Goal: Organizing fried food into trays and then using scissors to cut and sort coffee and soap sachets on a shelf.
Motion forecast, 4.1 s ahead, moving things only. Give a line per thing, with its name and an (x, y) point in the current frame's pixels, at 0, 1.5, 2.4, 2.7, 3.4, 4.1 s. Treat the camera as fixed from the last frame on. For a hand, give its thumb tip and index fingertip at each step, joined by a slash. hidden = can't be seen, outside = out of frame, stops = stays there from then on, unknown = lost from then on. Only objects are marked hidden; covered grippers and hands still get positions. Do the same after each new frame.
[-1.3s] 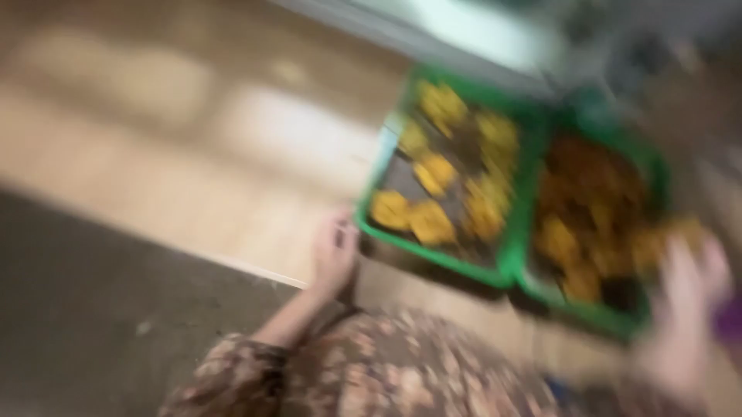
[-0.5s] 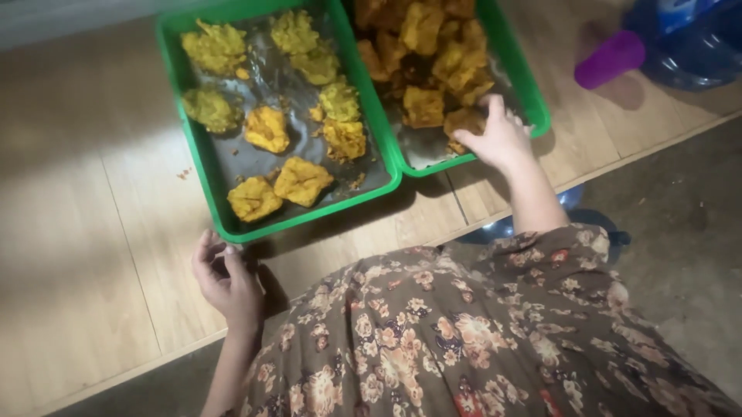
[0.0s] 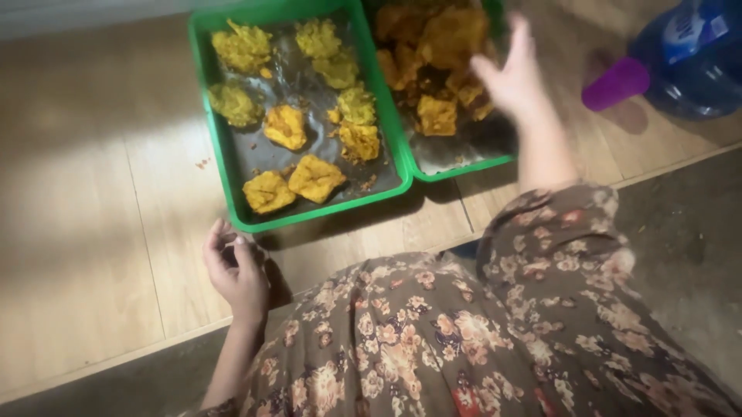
orange fried tofu piece: (285, 126) (331, 146) (294, 150) (298, 150) (381, 92) (500, 86)
left hand: (242, 240)/(223, 222) (232, 250)/(214, 231) (232, 260)/(216, 242) (233, 259)/(218, 240) (226, 250)/(206, 232) (242, 244)/(214, 226)
right hand: (478, 68)/(513, 21) (330, 141)/(307, 117) (299, 151)/(277, 133) (303, 149)/(283, 111) (433, 74)/(426, 42) (525, 84)/(545, 63)

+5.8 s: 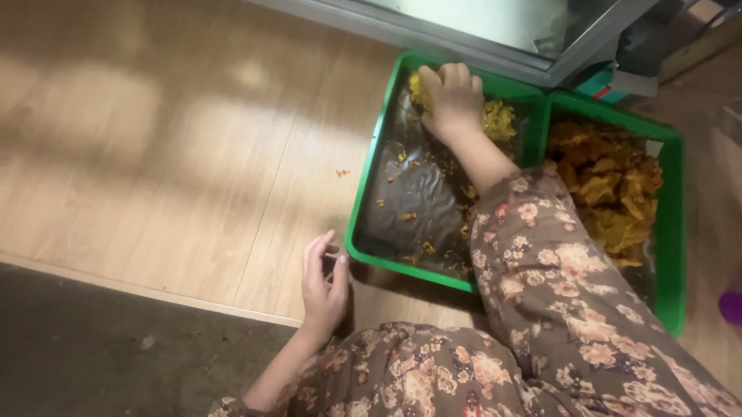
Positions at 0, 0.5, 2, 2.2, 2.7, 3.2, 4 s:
yellow vegetable fritter: (427, 90) (477, 121) hidden hidden (576, 287) stops
greenish yellow vegetable fritter pair: (497, 120) hidden (492, 124) (496, 145) (632, 228) hidden hidden
yellow and orange fritter pair: (482, 214) (482, 214) (482, 214) (482, 214) (482, 214) (492, 197) (539, 172)
left hand: (342, 259)/(332, 234) (338, 259)/(327, 233) (331, 262)/(316, 237) (334, 263)/(320, 237) (338, 263)/(327, 236) (331, 265)/(318, 240) (336, 267)/(325, 240)
right hand: (429, 114)/(423, 72) (495, 126)/(508, 103) (476, 158)/(488, 118) (494, 169)/(504, 130) (600, 250)/(644, 217) (498, 219)/(498, 188) (553, 186)/(563, 161)

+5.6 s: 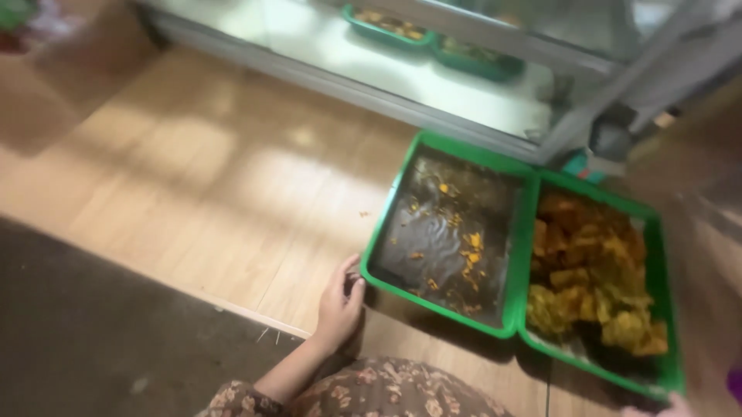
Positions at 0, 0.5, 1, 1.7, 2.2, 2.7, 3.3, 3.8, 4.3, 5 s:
green plastic tray with white paper liner: (597, 284) (616, 299) (636, 317) (579, 296) (447, 234) (418, 236) (383, 207) (504, 269) (582, 260) (560, 253)
left hand: (362, 282)/(357, 258) (365, 280)/(360, 256) (358, 282)/(361, 262) (364, 288)/(363, 266) (361, 291)/(356, 263) (319, 273)/(320, 249) (290, 271)/(276, 247) (405, 324)/(400, 286) (482, 292)/(474, 256) (436, 270)/(434, 249)

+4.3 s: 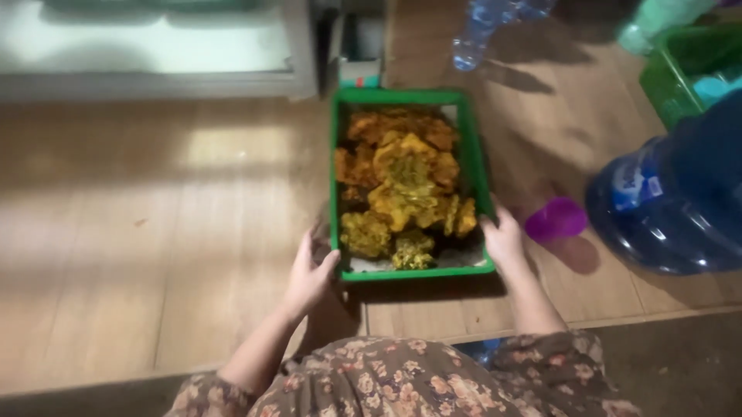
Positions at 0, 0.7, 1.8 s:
left hand: (337, 252)/(319, 221) (287, 251)/(281, 229) (136, 389)/(147, 383)
right hand: (484, 218)/(489, 199) (492, 209)/(492, 208) (517, 296)/(515, 284)

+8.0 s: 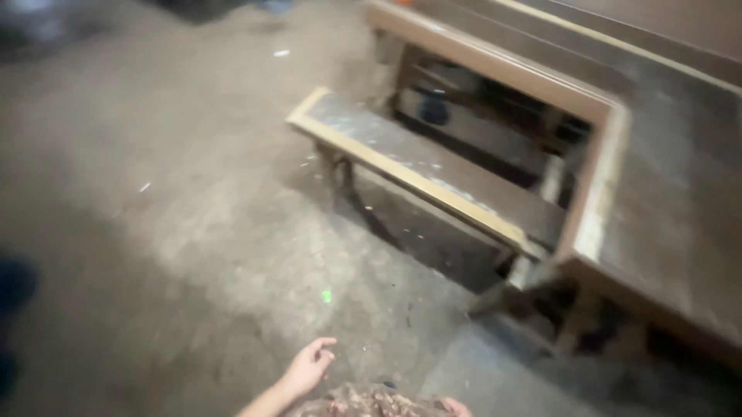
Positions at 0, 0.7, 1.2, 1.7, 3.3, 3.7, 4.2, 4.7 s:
left hand: (332, 355)/(336, 342) (229, 347)/(223, 339) (188, 295)/(187, 290) (159, 210)/(154, 208) (15, 137)/(13, 142) outside outside outside
right hand: (440, 387)/(433, 384) (304, 255)/(293, 273) (245, 245)/(242, 261) (196, 158)/(194, 169) (44, 117)/(47, 127) (3, 77)/(5, 89) outside outside

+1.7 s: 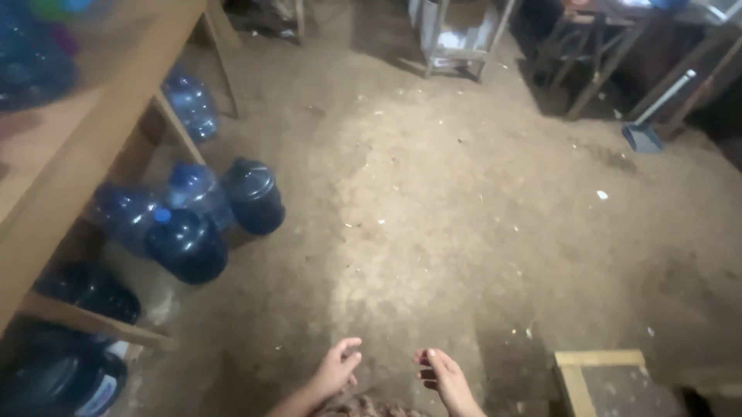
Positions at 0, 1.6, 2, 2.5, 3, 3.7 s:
left hand: (359, 357)/(359, 342) (348, 178)/(345, 177) (361, 147)/(355, 148) (339, 117)/(336, 118) (317, 87)/(315, 86) (297, 39)/(296, 42)
right hand: (432, 353)/(420, 355) (378, 168)/(373, 173) (384, 129)/(378, 135) (365, 116)/(362, 123) (340, 79)/(336, 86) (319, 18)/(317, 26)

